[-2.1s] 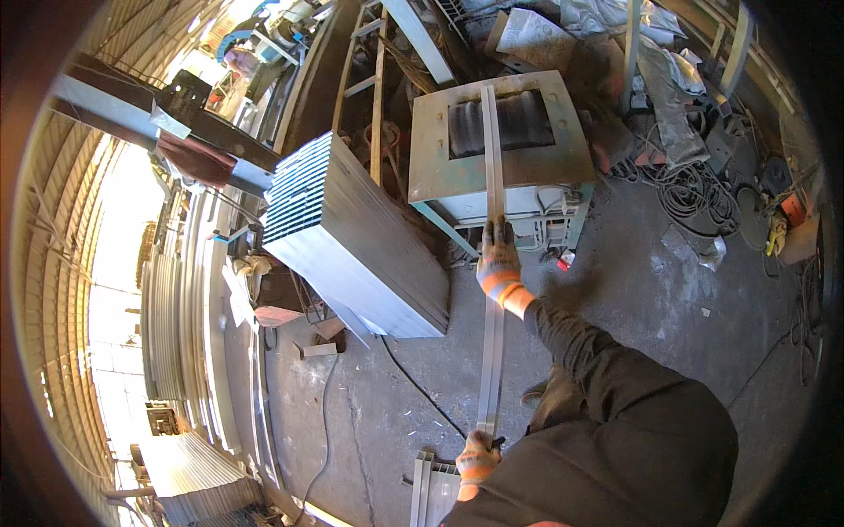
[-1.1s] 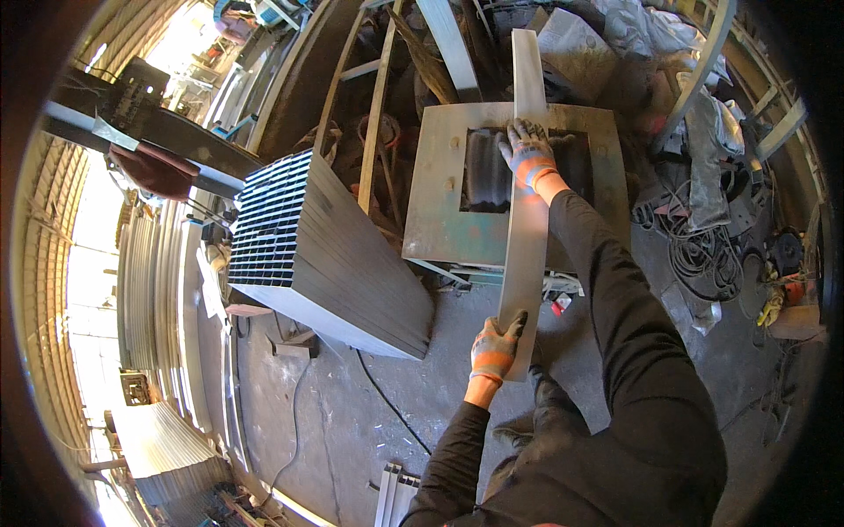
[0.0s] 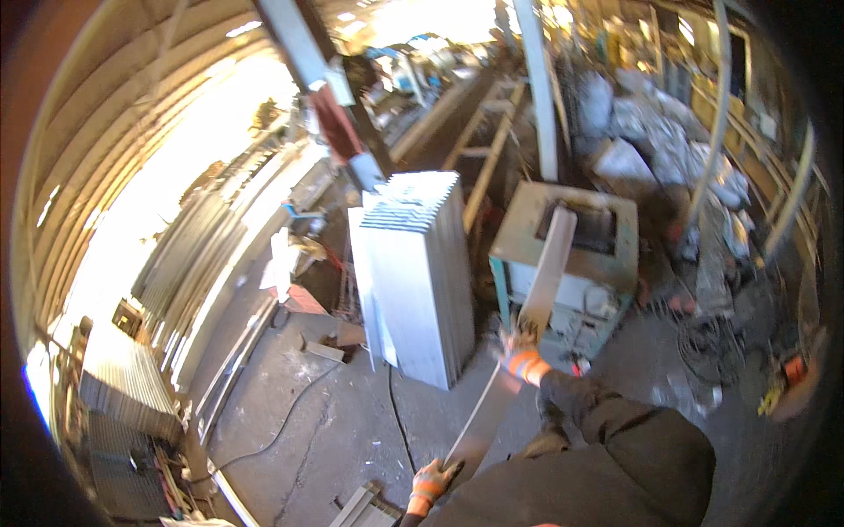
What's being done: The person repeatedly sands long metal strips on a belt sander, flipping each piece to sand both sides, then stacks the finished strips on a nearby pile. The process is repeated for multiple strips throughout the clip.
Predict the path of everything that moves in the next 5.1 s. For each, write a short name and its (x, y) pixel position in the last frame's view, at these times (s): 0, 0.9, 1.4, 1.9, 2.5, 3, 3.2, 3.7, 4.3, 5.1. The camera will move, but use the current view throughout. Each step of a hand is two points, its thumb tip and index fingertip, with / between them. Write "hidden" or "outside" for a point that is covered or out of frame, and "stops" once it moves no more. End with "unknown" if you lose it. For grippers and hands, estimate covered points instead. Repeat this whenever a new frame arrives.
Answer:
pair of long aluminium strips: (517, 353) (485, 250) (568, 276) (569, 247) (546, 329) (549, 311) (562, 256) (563, 257) (533, 335) (569, 249)
left hand: (462, 466)/(444, 469) (427, 439)/(409, 427) (524, 365)/(513, 376) (542, 322)/(537, 321) (494, 438)/(483, 440) (495, 449)/(476, 436) (540, 356)/(525, 347) (538, 358)/(522, 347) (459, 481)/(448, 460) (540, 313)/(551, 303)
right hand: (489, 349)/(499, 324) (494, 246)/(494, 235) (564, 240)/(574, 224) (566, 209)/(575, 198) (542, 298)/(556, 279) (547, 291)/(559, 268) (561, 226)/(573, 210) (562, 230)/(573, 213) (532, 314)/(549, 293) (566, 208)/(576, 198)

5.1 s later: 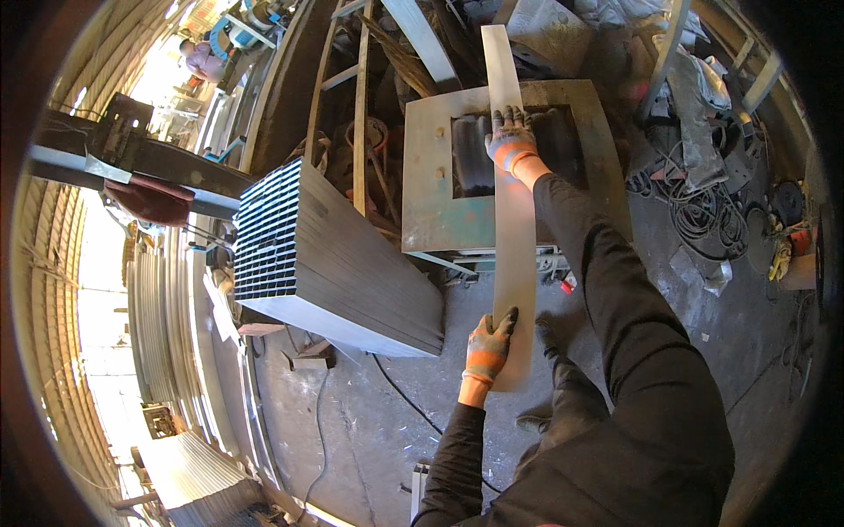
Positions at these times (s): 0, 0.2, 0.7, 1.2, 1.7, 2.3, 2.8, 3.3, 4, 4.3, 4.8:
pair of long aluminium strips: (514, 208) (516, 231) (504, 370) (501, 287) (514, 204) (500, 400) (479, 452) (480, 454) (510, 406) (521, 303) (517, 183)
left hand: (503, 331)/(513, 312) (499, 372)/(512, 353) (482, 486)/(479, 480) (504, 447)/(478, 436) (524, 352)/(500, 344) (491, 507)/(474, 503) outside/(453, 523) outside (492, 518)/(479, 510) (507, 435)/(496, 430) (513, 281)/(505, 293)
right hand: (487, 132)/(497, 108) (492, 170)/(501, 142) (481, 353)/(496, 318) (481, 250)/(505, 209) (496, 151)/(505, 120) (483, 380)/(509, 348) (496, 443)/(487, 431) (489, 436)/(477, 422) (515, 388)/(524, 368) (509, 265)/(515, 232) (484, 123)/(498, 100)

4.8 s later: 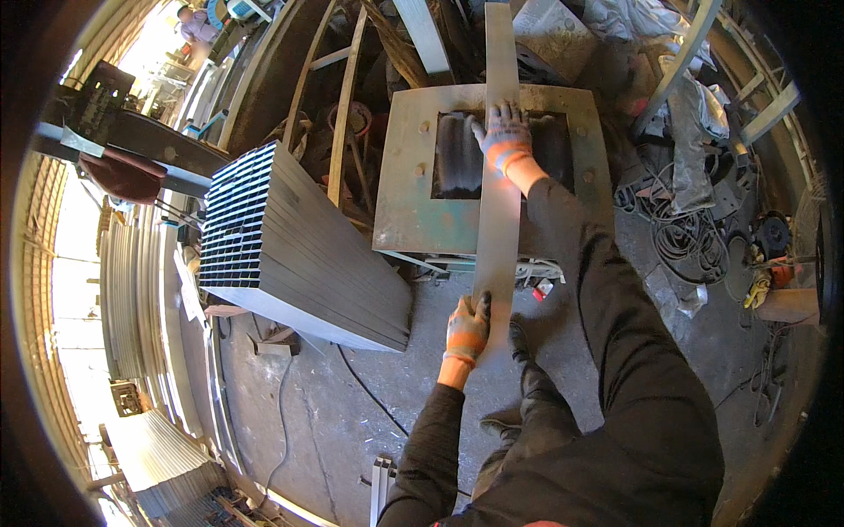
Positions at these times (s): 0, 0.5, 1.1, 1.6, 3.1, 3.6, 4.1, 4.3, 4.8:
pair of long aluminium strips: (501, 191) (500, 312) (477, 394) (492, 271) (465, 428) (446, 421) (442, 431) (443, 435) (365, 514)
left hand: (486, 293)/(477, 304) (470, 439)/(466, 437) (462, 506)/(442, 502) (481, 419)/(461, 411) (431, 521)/(424, 515) outside/(394, 520) outside/(394, 524) outside/(394, 526) outside
right hand: (474, 124)/(492, 101) (478, 285)/(495, 248) (458, 387)/(491, 353) (494, 233)/(498, 212) (467, 458)/(464, 450) (482, 477)/(482, 474) (480, 475)/(482, 474) (480, 485)/(477, 479) (358, 506)/(337, 500)

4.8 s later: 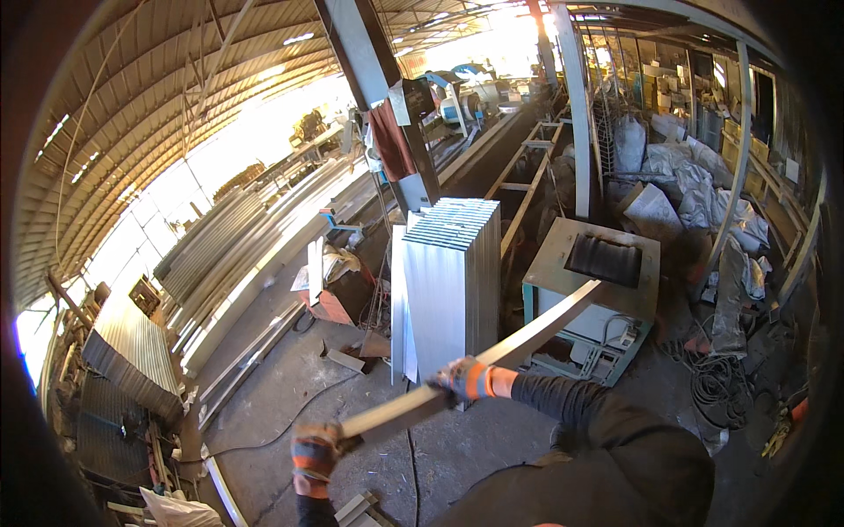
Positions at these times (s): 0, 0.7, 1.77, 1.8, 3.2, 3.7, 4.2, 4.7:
pair of long aluminium strips: (468, 375) (549, 310) (592, 293) (591, 297) (593, 288) (594, 288) (562, 358) (512, 376)
left hand: (359, 441)/(333, 429) (473, 444)/(451, 435) (564, 349)/(552, 357) (559, 356)/(548, 364) (565, 354)/(549, 357) (567, 342)/(554, 351) (498, 443)/(484, 451) (438, 486)/(426, 485)
right hand: (447, 391)/(432, 379) (563, 276)/(567, 270) (597, 250)/(604, 241) (595, 254)/(603, 244) (596, 257)/(604, 244) (593, 254)/(602, 245) (553, 336)/(569, 321) (542, 322)/(561, 321)

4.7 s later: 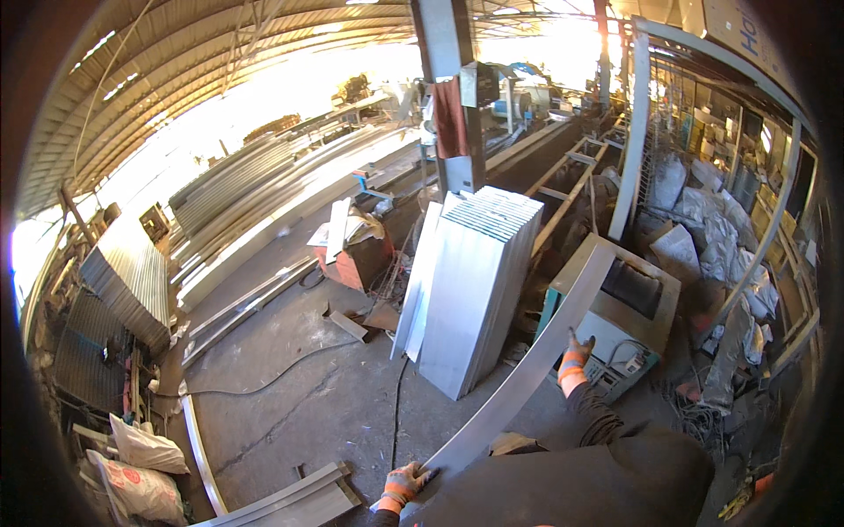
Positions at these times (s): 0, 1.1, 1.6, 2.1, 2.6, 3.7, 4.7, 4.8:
pair of long aluminium strips: (530, 375) (415, 277) (438, 282) (444, 287) (435, 283) stops
left hand: (435, 472)/(421, 469) (412, 247)/(415, 247) (432, 248)/(440, 252) (442, 258)/(445, 257) (445, 255)/(434, 241) (450, 254)/(431, 241) (467, 215)/(470, 208) (468, 213)/(471, 208)
right hand: (568, 329)/(582, 333) (445, 309)/(455, 297) (478, 345)/(496, 346) (468, 340)/(483, 343) (474, 337)/(489, 339) (472, 352)/(487, 356) (451, 385)/(466, 394) (450, 384)/(465, 395)

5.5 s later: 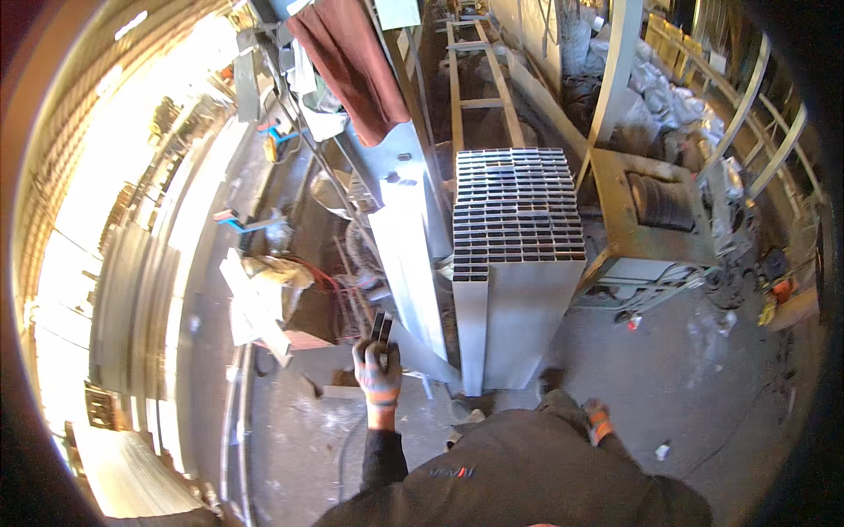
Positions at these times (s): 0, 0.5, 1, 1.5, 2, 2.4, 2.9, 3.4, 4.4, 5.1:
pair of long aluminium strips: (411, 353) (448, 443) (600, 341) (668, 358) (681, 278) (670, 199) (678, 225) (692, 328) (676, 202) (691, 281)
left hand: (392, 345)/(381, 343) (484, 521)/outside (585, 454)/(562, 435) (622, 502)/(604, 502) (658, 424)/(642, 433) (675, 279)/(663, 293) (677, 319)/(669, 319) (674, 425)/(663, 434) (691, 278)/(681, 273) (690, 404)/(682, 405)
right hand: (577, 400)/(589, 396) (484, 427)/(444, 391) (616, 374)/(597, 369) (682, 311)/(667, 307) (682, 250)/(690, 236) (650, 168)/(653, 156) (663, 195)/(664, 180) (683, 294)/(689, 270) (657, 162)/(658, 149) (679, 262)/(686, 237)

